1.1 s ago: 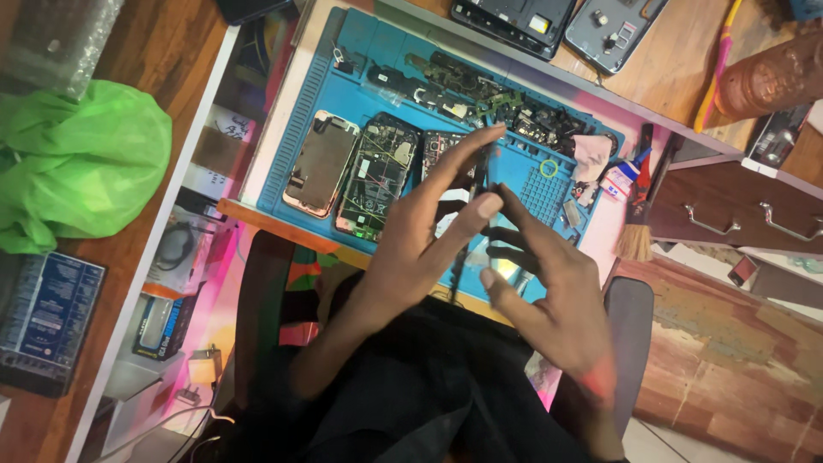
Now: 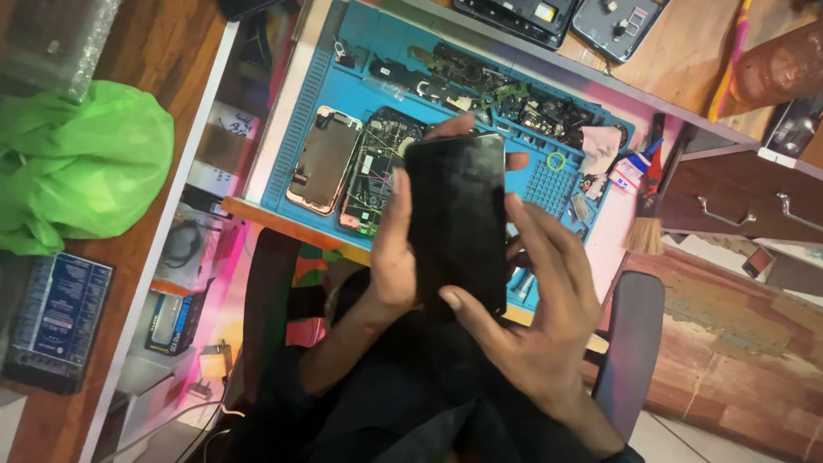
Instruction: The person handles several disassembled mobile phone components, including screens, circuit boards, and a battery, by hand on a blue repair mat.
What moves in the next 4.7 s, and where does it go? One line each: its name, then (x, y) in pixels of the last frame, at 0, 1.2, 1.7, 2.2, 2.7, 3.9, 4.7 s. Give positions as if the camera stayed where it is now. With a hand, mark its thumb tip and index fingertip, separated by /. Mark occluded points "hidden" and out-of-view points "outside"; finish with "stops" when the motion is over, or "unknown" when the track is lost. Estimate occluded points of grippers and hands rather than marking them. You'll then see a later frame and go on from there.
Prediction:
phone chassis with exposed battery: hidden hidden (494, 210) (539, 282) (525, 214) (489, 160) (508, 165)
phone screen with yellow backing: (458, 225) (455, 225) (491, 220) hidden hidden hidden (436, 87)
left hand: (389, 169)/(464, 133) (391, 160)/(446, 123) (391, 177)/(498, 183) (495, 293)/(585, 190) (549, 208)/(516, 98) (456, 126)/(473, 117) (468, 152)/(487, 130)
right hand: (443, 286)/(519, 198) (491, 291)/(540, 219) (531, 263)/(566, 218) (574, 246)/(611, 251) (557, 186)/(599, 184) (521, 264)/(560, 183) (520, 270)/(557, 181)

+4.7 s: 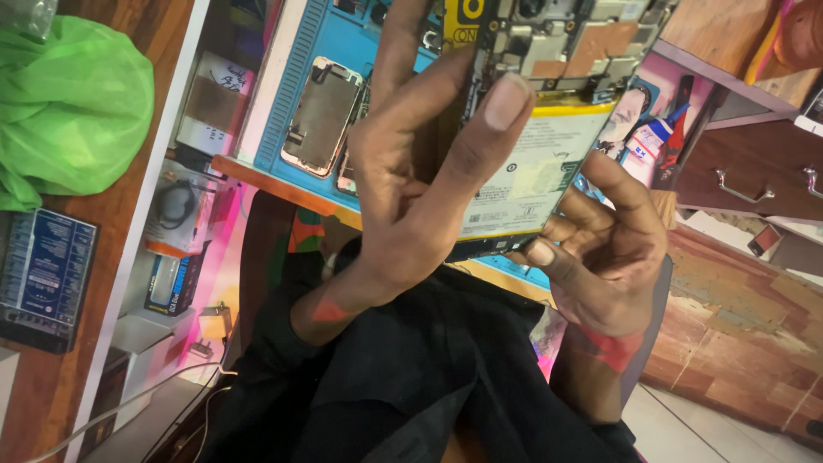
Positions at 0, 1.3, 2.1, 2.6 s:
phone chassis with exposed battery: (540, 129) (582, 152) (565, 238) (500, 337)
phone screen with yellow backing: (463, 28) (493, 79) (554, 86) (604, 98)
left hand: (503, 106)/(525, 82) (528, 171)/(543, 112) (516, 286)/(536, 203) (502, 412)/(514, 393)
right hand: (539, 248)/(590, 151) (580, 242)/(582, 195) (550, 195)/(561, 164) (585, 195)/(598, 169)

